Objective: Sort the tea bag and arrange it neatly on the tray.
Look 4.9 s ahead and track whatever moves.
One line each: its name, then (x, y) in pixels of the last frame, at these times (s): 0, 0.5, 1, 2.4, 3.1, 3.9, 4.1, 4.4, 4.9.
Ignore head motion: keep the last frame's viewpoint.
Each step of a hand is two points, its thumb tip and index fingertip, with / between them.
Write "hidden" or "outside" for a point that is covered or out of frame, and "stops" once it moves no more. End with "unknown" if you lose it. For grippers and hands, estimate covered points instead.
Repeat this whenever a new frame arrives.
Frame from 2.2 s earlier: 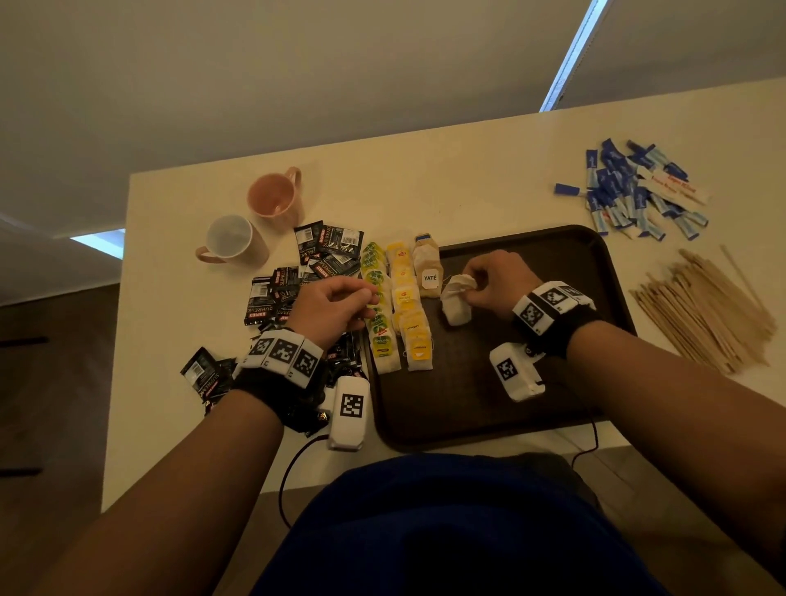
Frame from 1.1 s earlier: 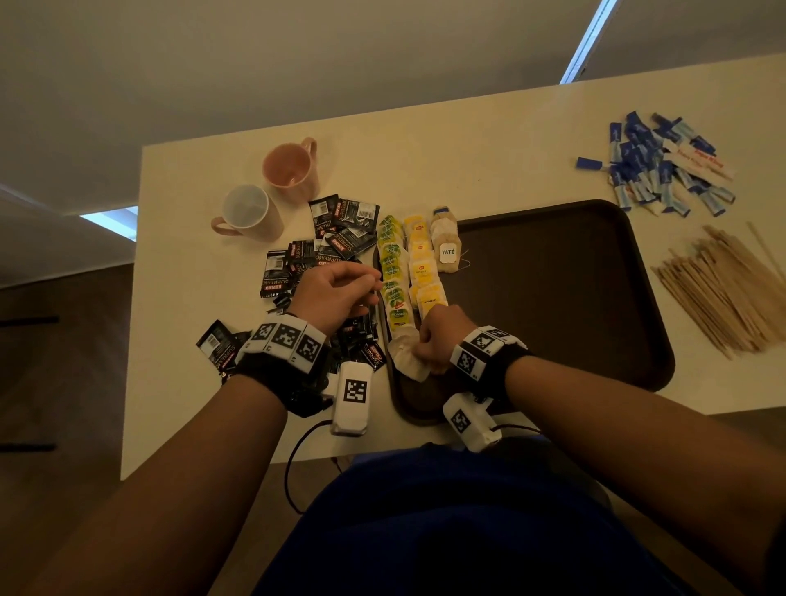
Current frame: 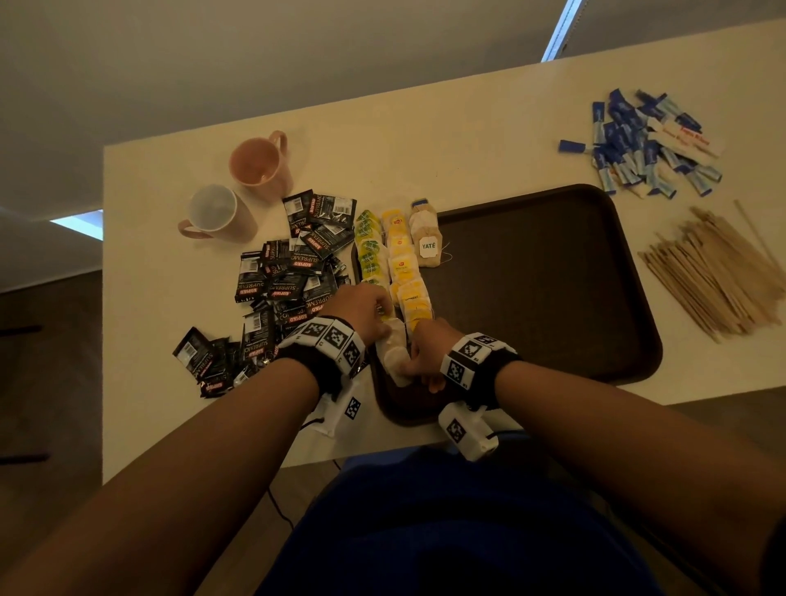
white tea bags: (393, 353) (390, 351) (390, 351) (390, 351) (393, 358) (393, 360) (414, 349) (411, 348) (418, 357)
beige tea bags with TATE tag: (426, 236) (426, 236) (424, 235) (429, 362) (420, 362) (422, 362) (419, 375) (399, 375) (395, 365)
left hand: (387, 329)/(389, 314) (377, 324)/(381, 321) (377, 301)/(378, 299) (384, 346)/(377, 343) (384, 361)/(387, 354) (394, 352)/(391, 349) (400, 362)/(398, 355) (403, 373)/(398, 361) (395, 361)/(390, 348)
right hand: (401, 369)/(418, 373) (422, 298)/(431, 307) (420, 235)/(429, 199) (426, 365)/(444, 362) (430, 367)/(434, 365) (438, 378)/(443, 375) (431, 381)/(433, 376) (412, 380)/(417, 375) (428, 364)/(437, 367)

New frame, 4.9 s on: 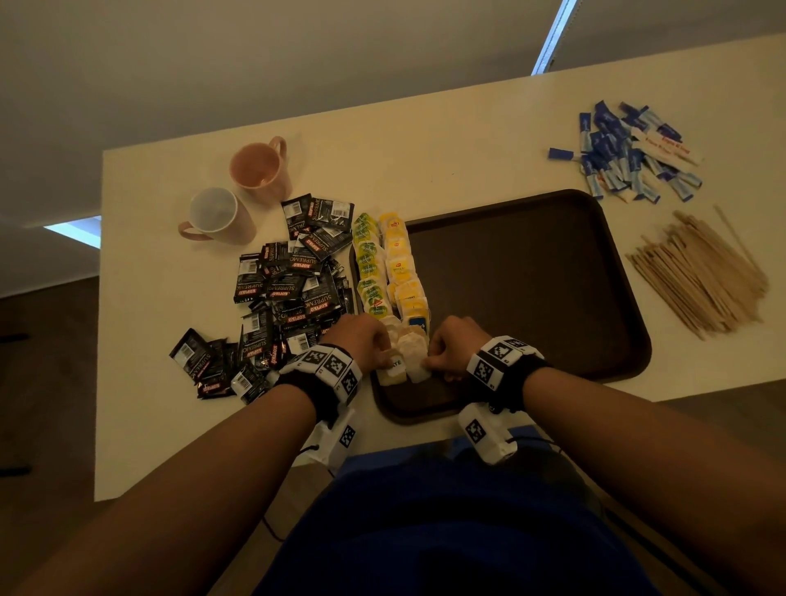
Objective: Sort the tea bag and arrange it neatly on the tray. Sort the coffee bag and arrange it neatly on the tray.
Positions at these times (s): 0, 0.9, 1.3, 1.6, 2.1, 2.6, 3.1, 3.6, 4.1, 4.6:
left hand: (392, 360)/(387, 348) (384, 293)/(389, 281) (386, 295)/(395, 293) (375, 295)/(385, 293) (360, 296)/(370, 292) (325, 289)/(331, 286) (254, 257)/(219, 277) (283, 255)/(252, 277) (291, 267)/(268, 275) (274, 258)/(255, 249)
right hand: (424, 363)/(434, 367) (430, 303)/(423, 290) (419, 288)/(406, 269) (406, 274)/(399, 256) (403, 262)/(394, 240) (416, 242)/(405, 244) (302, 290)/(291, 267) (299, 328)/(278, 289) (296, 321)/(281, 285) (322, 267)/(320, 256)

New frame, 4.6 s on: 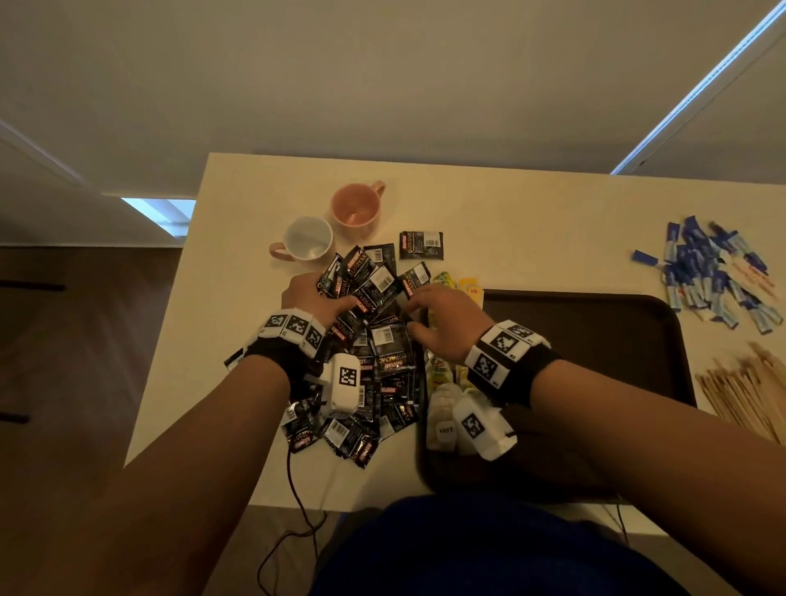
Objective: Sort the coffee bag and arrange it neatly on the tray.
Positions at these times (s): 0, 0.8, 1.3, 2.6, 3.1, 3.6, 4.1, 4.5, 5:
bunch of black coffee sachets: (366, 286) (389, 287) (451, 321) (495, 306) (478, 297) (459, 282) (464, 280) (437, 283) (436, 290)
black coffee sachet with red cup: hidden hidden hidden hidden hidden (546, 295) (537, 268) (531, 278) (502, 288)
black coffee sachet with red cup: hidden hidden hidden hidden hidden hidden (512, 299) (480, 295) (475, 296)
left hand: (355, 298)/(336, 284) (388, 307)/(383, 284) (482, 311)/(468, 302) (516, 296)/(505, 286) (497, 284)/(489, 284) (494, 289)/(488, 277) (497, 288)/(485, 271) (466, 287)/(455, 273) (460, 291)/(449, 277)
right hand: (406, 323)/(404, 310) (404, 292)/(403, 277) (471, 327)/(468, 299) (561, 296)/(556, 263) (541, 343)/(518, 317) (560, 287)/(547, 285) (534, 279)/(535, 282) (549, 273)/(548, 267) (515, 278)/(512, 272)

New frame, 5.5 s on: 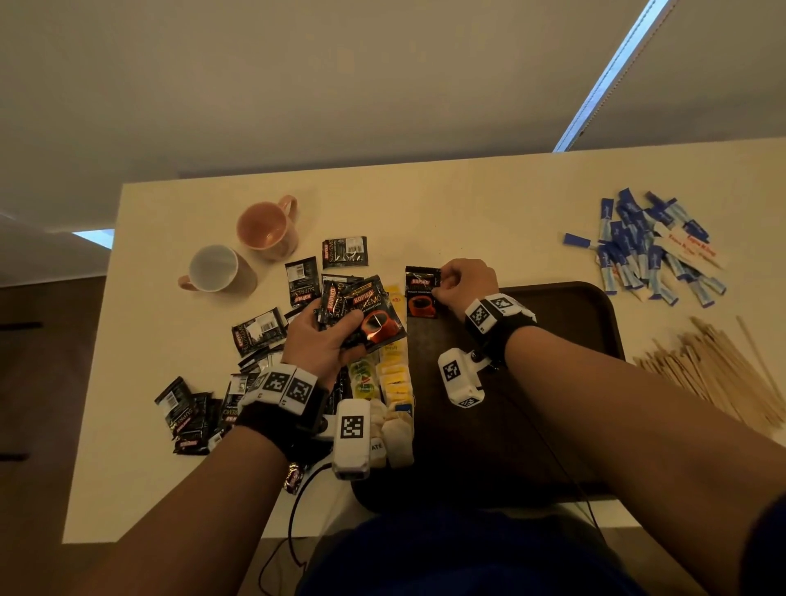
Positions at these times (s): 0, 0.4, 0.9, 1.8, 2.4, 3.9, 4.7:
bunch of black coffee sachets: (351, 306) (351, 309) (364, 307) (371, 311) (358, 309) (370, 321) (358, 329)
black coffee sachet with red cup: (377, 315) (377, 320) (392, 318) (414, 328) (425, 309) hidden (420, 286)
black coffee sachet with red cup: hidden hidden hidden hidden (376, 308) (397, 305) (429, 313)
left hand: (360, 312)/(351, 301) (361, 319)/(351, 306) (378, 318)/(369, 306) (386, 308)/(378, 304) (368, 308)/(363, 303) (382, 332)/(379, 319) (367, 334)/(362, 318)
right hand: (437, 288)/(441, 278) (441, 288)/(440, 275) (402, 318)/(408, 316) (422, 321)/(429, 316) (432, 303)/(440, 302) (415, 328)/(407, 300) (437, 324)/(445, 323)

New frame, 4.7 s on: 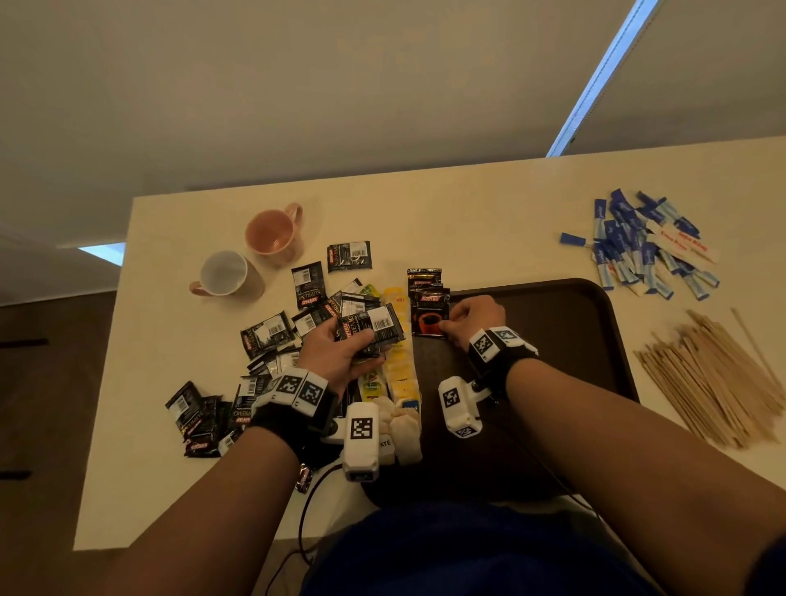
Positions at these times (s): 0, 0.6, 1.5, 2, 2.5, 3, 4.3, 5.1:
bunch of black coffee sachets: (362, 327) (360, 326) (370, 330) (369, 335) (362, 334) (359, 335) (384, 342) (395, 326)
black coffee sachet with red cup: (378, 327) (375, 324) (382, 316) (403, 318) (442, 320) (422, 318) hidden hidden
left hand: (371, 331)/(366, 317) (370, 330)/(365, 317) (388, 325)/(382, 317) (378, 323)/(382, 325) (370, 330)/(373, 326) (366, 330)/(370, 327) (366, 327)/(388, 331) (384, 330)/(376, 291)
right hand: (438, 322)/(446, 322) (435, 312)/(440, 304) (401, 356)/(395, 321) (429, 332)/(412, 320) (453, 334)/(454, 325) (434, 326)/(440, 327) (410, 354)/(392, 331) (419, 323)/(413, 332)

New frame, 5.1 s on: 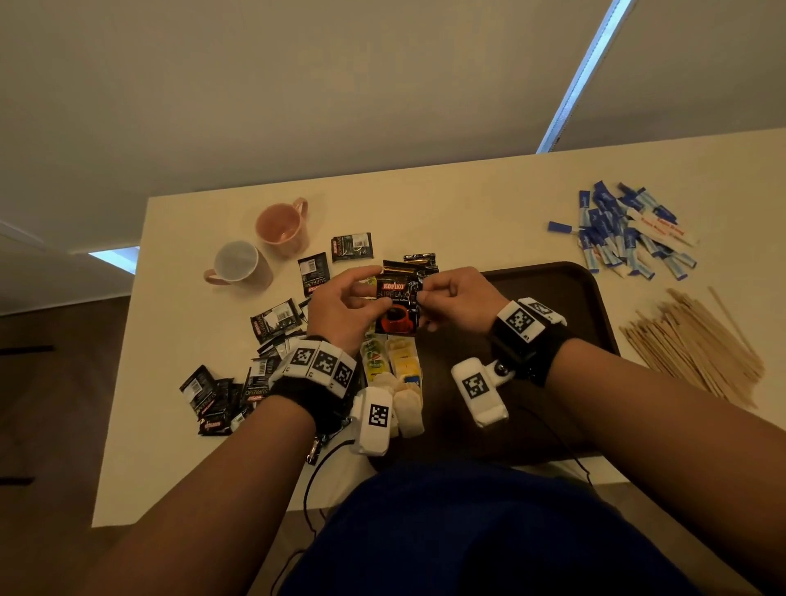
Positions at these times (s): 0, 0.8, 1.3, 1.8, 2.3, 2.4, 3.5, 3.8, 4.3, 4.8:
black coffee sachet with red cup: (405, 269) (442, 306) (424, 306) (423, 307) hidden hidden (424, 297) stops
black coffee sachet with red cup: (395, 306) (398, 326) (392, 328) (392, 327) (405, 316) (411, 320) (435, 317) (428, 314) stops
left hand: (387, 303)/(380, 268) (387, 326)/(382, 307) (381, 329)/(376, 310) (382, 330)/(376, 311) (394, 317)/(385, 297) (399, 320)/(392, 300) (357, 337)/(357, 331) (357, 338)/(357, 331) (343, 341)/(343, 334) (266, 394)/(263, 397)
right hand: (419, 295)/(414, 304) (457, 304)/(453, 303) (439, 299)/(440, 300) (438, 306)/(442, 305) (419, 316)/(419, 313) (427, 319)/(427, 317) (449, 317)/(450, 318) (442, 313)/(444, 314) (440, 309)/(446, 319) (335, 360)/(341, 357)

